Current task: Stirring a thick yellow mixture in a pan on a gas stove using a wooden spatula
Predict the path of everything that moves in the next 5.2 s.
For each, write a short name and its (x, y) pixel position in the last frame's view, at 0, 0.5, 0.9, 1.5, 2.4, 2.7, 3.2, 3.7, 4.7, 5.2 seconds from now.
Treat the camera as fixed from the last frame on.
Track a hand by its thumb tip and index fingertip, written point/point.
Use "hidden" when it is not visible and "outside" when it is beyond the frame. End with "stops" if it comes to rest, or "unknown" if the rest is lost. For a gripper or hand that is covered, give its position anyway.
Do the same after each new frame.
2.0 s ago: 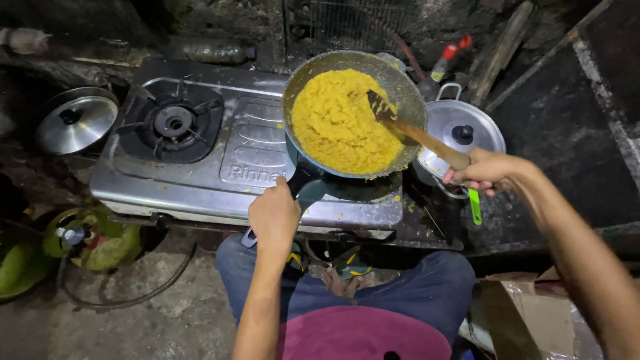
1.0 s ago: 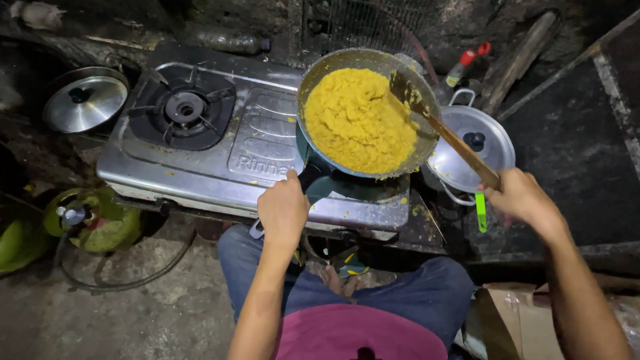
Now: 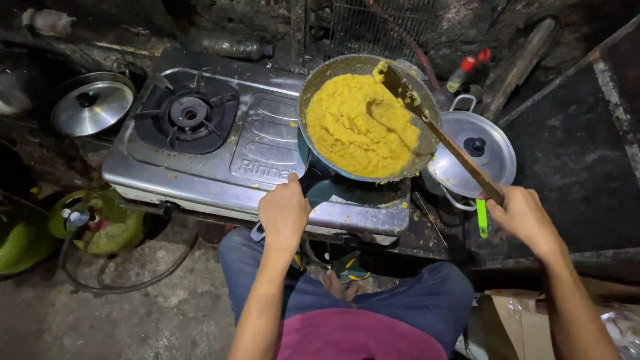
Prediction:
wooden spatula: (444, 138) (443, 144) (434, 147) (416, 166) (427, 154) (414, 171) (430, 170) (415, 153) (397, 147) (396, 144)
right hand: (490, 202)/(480, 200) (482, 188)/(492, 197) (473, 196)/(457, 197) (457, 226)/(456, 221) (453, 214)/(448, 210) (449, 230)/(446, 225) (488, 229)/(482, 211) (434, 187)/(455, 166) (415, 139)/(421, 120) (422, 145)/(432, 121)

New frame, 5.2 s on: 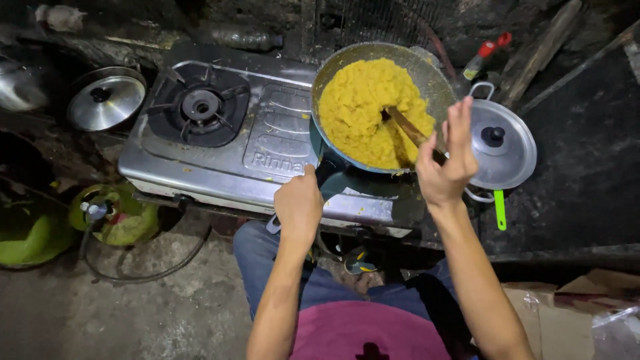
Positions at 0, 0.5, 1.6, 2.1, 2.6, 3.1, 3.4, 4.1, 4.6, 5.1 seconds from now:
wooden spatula: (415, 135) (422, 131) (439, 139) (384, 157) (377, 138) (399, 156) (399, 135) (386, 132) (417, 125) (400, 125)
right hand: (441, 135)/(454, 110) (460, 120)/(479, 103) (491, 104)/(513, 83) (415, 149)/(430, 135) (400, 137)/(429, 118) (439, 136)/(490, 122) (430, 122)/(467, 100) (452, 107)/(491, 101) (484, 90)/(545, 81) (456, 107)/(492, 91)

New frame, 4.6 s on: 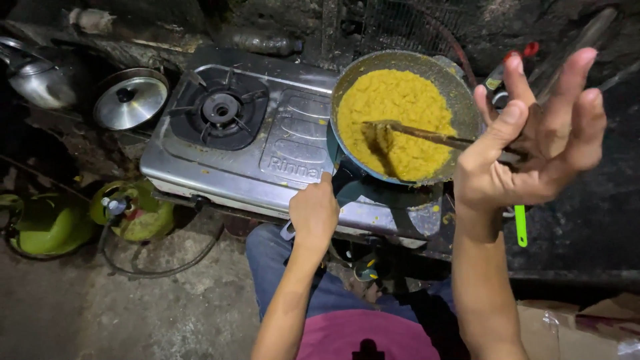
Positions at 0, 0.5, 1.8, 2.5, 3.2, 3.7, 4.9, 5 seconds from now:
wooden spatula: (445, 140) (424, 138) (478, 163) (473, 195) (437, 184) (434, 186) (448, 173) (451, 168)
right hand: (518, 107)/(589, 103) (483, 121)/(526, 107) (532, 144)/(543, 139) (515, 206)/(516, 202) (440, 209)/(465, 191) (440, 223)/(463, 201) (461, 205)/(476, 198) (465, 199)/(481, 199)

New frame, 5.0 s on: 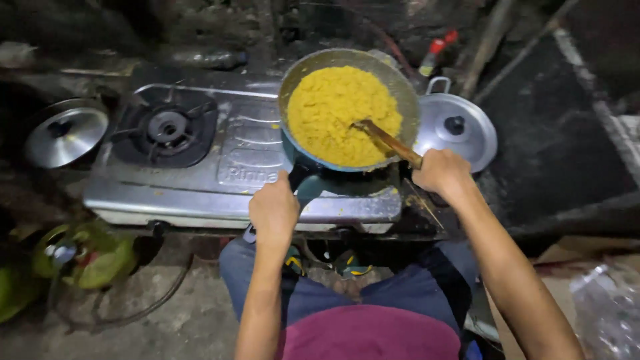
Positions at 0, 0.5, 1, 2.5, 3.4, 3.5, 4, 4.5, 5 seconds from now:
wooden spatula: (398, 148) (428, 137) (450, 114) (422, 138) (450, 105) (453, 97) (429, 105) (443, 101) (448, 98)
right hand: (415, 173)/(429, 172) (488, 144)/(490, 156) (527, 123)/(532, 130) (453, 172)/(458, 177) (510, 121)/(527, 111) (517, 100)/(531, 94) (471, 106)/(477, 93) (490, 99)/(496, 72) (447, 129)/(444, 121)

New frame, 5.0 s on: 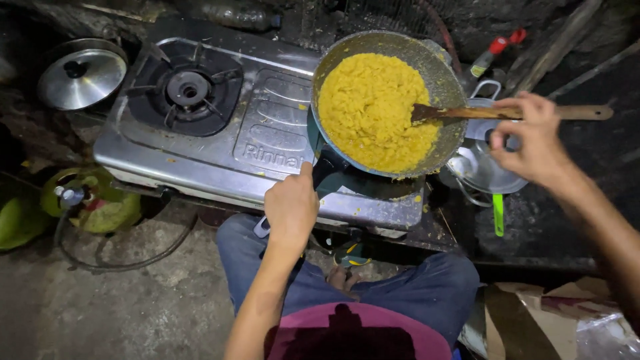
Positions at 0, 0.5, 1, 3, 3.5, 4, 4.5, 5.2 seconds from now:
wooden spatula: (508, 113) (502, 111) (506, 112) (475, 158) (443, 164) (450, 163) (501, 138) (519, 137)
right hand: (498, 147)/(497, 138) (561, 129)/(558, 119) (509, 129)/(505, 121) (526, 171)/(546, 158) (475, 188)/(509, 205) (471, 221)/(498, 240) (542, 196)/(558, 203) (608, 167)/(616, 165)

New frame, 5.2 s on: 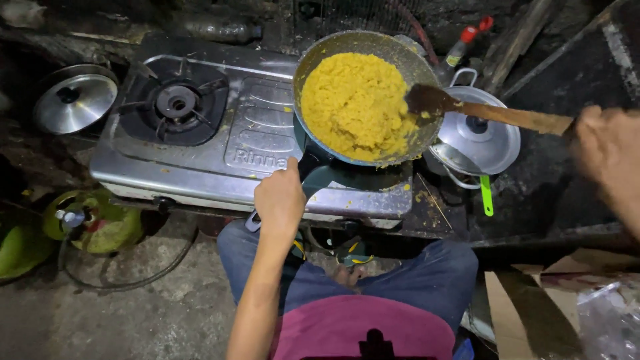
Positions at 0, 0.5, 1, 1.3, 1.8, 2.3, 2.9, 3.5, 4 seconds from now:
wooden spatula: (498, 115) (435, 143) (417, 142) (415, 138) (403, 152) (415, 146) (404, 146) (424, 147) (467, 133)
right hand: (584, 134)/(590, 131) (485, 157)/(490, 164) (448, 178)/(460, 175) (440, 182)/(451, 181) (426, 202)/(436, 219) (425, 204)/(445, 224) (425, 210)/(441, 227) (434, 204)/(446, 220) (520, 163)/(540, 163)

